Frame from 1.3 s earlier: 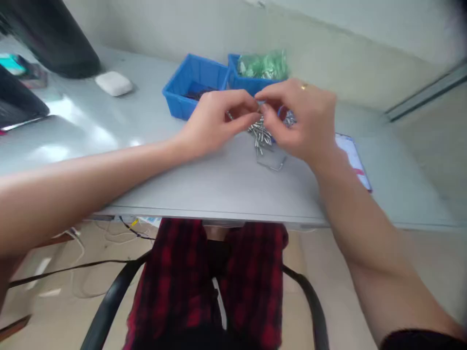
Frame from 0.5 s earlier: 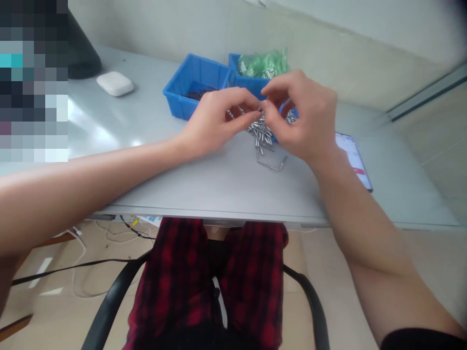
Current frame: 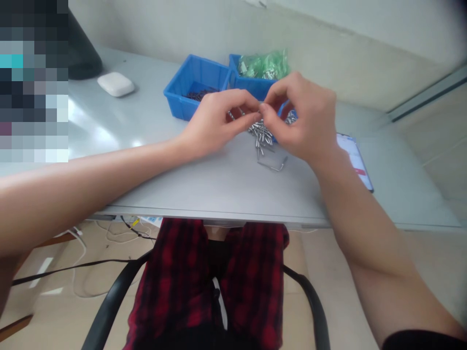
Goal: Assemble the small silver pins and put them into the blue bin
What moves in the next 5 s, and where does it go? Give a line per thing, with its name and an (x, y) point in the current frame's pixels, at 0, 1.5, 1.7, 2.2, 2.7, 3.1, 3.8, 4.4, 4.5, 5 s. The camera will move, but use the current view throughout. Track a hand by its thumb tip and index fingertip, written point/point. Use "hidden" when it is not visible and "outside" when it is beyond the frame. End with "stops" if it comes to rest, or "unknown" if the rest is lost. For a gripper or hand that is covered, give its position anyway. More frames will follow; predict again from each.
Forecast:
small silver pin: (260, 111) (256, 118) (256, 119) (254, 126) (254, 129) (253, 134) (251, 135) stops
left hand: (255, 115)/(260, 118) (260, 120)/(250, 128) (264, 124)/(249, 131) (269, 131)/(244, 134) (255, 132)/(241, 136) (248, 135)/(239, 142) (245, 136)/(241, 146) (242, 140)/(242, 148) stops
right hand: (262, 109)/(267, 113) (264, 114)/(262, 118) (255, 117)/(257, 118) (262, 123)/(262, 123) (259, 125)/(264, 127) (257, 130)/(262, 129) (259, 132)/(264, 129) (254, 136)/(259, 136) stops

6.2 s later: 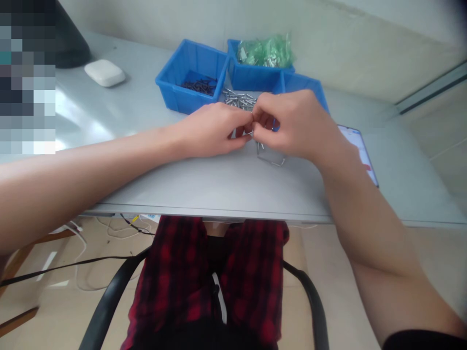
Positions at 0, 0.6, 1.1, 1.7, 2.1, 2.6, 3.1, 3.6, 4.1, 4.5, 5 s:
left hand: (241, 135)/(241, 144) (238, 140)/(238, 146) stops
right hand: (253, 131)/(261, 129) (251, 135)/(256, 136) (256, 132)/(256, 136) (257, 136)/(259, 136) (254, 139)/(259, 140) (251, 141)/(256, 144) (248, 141)/(254, 145) (246, 141)/(257, 144) (246, 140)/(255, 145) stops

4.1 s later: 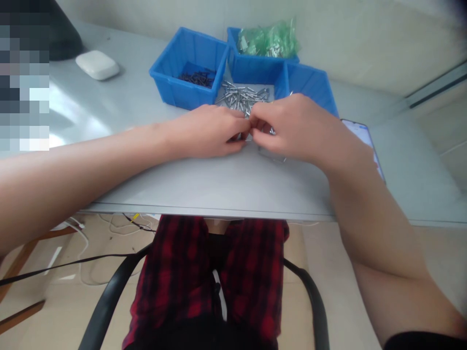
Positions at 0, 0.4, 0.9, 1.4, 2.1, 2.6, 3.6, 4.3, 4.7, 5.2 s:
small silver pin: (247, 135) (247, 136) (246, 134) (248, 127) (250, 119) (249, 119) (249, 120) (248, 123) stops
left hand: (239, 140)/(240, 144) (239, 139)/(241, 142) (238, 139)/(243, 143) (238, 131)/(243, 132) (242, 124)/(246, 127) (242, 125)/(245, 125) (242, 124)/(244, 125) (242, 124)/(244, 128) (238, 132)/(243, 134) (237, 131)/(241, 134)
right hand: (247, 136)/(255, 141) (243, 137)/(255, 141) (244, 135)/(252, 140) (250, 125)/(250, 130) (246, 123)/(248, 130) (246, 126)/(245, 130) (244, 124)/(246, 131) (247, 127)/(250, 134) (253, 128)/(258, 136) (251, 127)/(255, 137)

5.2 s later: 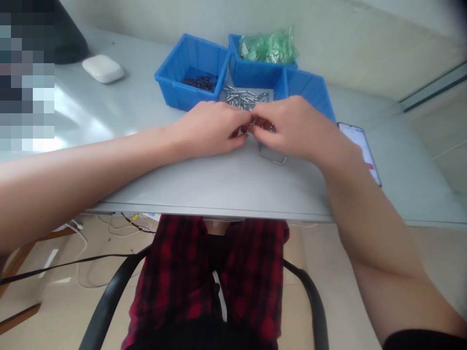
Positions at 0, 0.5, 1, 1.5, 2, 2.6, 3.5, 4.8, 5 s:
small silver pin: (247, 128) (248, 129) (247, 130) (247, 132) (249, 124) (254, 110) (252, 118) (251, 123) (250, 124)
left hand: (238, 134)/(242, 136) (234, 136)/(242, 135) (238, 136)/(242, 138) (239, 138)/(244, 142) (242, 130)/(247, 130) (246, 112)/(251, 112) (244, 123)/(244, 125) (242, 126)/(242, 129) (242, 130)/(242, 132)
right hand: (251, 129)/(255, 139) (256, 128)/(258, 138) (251, 132)/(257, 139) (252, 132)/(259, 137) (252, 130)/(244, 132) (251, 119)/(254, 133) (251, 122)/(250, 135) (250, 129)/(252, 138) (246, 131)/(251, 140)

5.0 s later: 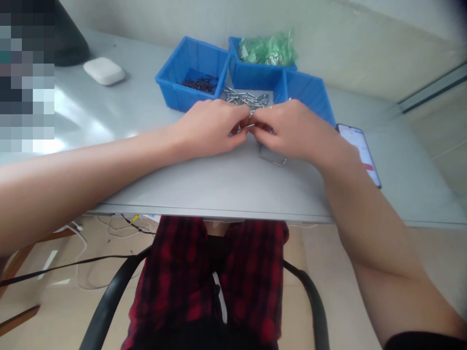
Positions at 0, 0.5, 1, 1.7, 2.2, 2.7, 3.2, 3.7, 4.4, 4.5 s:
small silver pin: (250, 125) (250, 125) (250, 127) (249, 129) (248, 131) (248, 133) (247, 134) (249, 132) (253, 112) (252, 112)
left hand: (242, 131)/(242, 133) (241, 130)/(240, 133) (242, 131)/(240, 135) (241, 135)/(243, 138) (240, 136)/(241, 141) (238, 139)/(242, 143) (238, 139)/(241, 144) (241, 136)/(243, 138) (248, 113)/(251, 115) (246, 114)/(249, 116)
right hand: (246, 132)/(251, 142) (247, 131)/(251, 140) (247, 133)/(250, 142) (248, 134)/(253, 144) (247, 135)/(254, 146) (249, 135)/(255, 144) (256, 134)/(262, 143) (255, 130)/(257, 140) (257, 117)/(268, 123) (263, 111)/(261, 122)

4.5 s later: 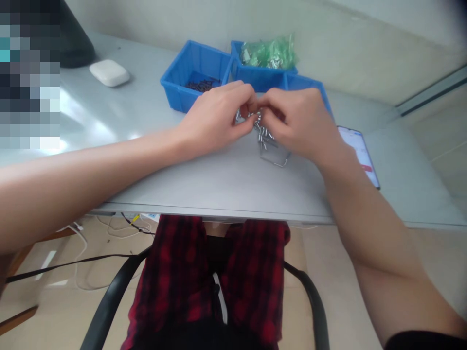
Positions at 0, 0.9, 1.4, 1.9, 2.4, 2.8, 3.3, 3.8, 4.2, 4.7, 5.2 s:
small silver pin: (254, 114) (255, 119) (255, 113) (256, 109) (254, 111) (252, 117) (253, 119) (252, 120) (251, 122) (250, 128) (253, 159)
left hand: (248, 116)/(251, 118) (247, 122)/(246, 127) (247, 118)/(251, 122) (249, 116)/(248, 116) (246, 117)/(248, 117) (244, 121)/(249, 120) (244, 121)/(249, 122) (247, 122)/(248, 123) (246, 124)/(248, 126) (243, 130)/(246, 131) (242, 136)/(245, 139)
right hand: (264, 112)/(262, 123) (258, 109)/(257, 118) (263, 106)/(256, 110) (260, 111)/(261, 119) (260, 112)/(260, 120) (257, 113)/(258, 122) (255, 114)/(258, 124) (253, 115)/(255, 124) (252, 119)/(256, 127) (255, 125)/(263, 132) (256, 134)/(264, 134)

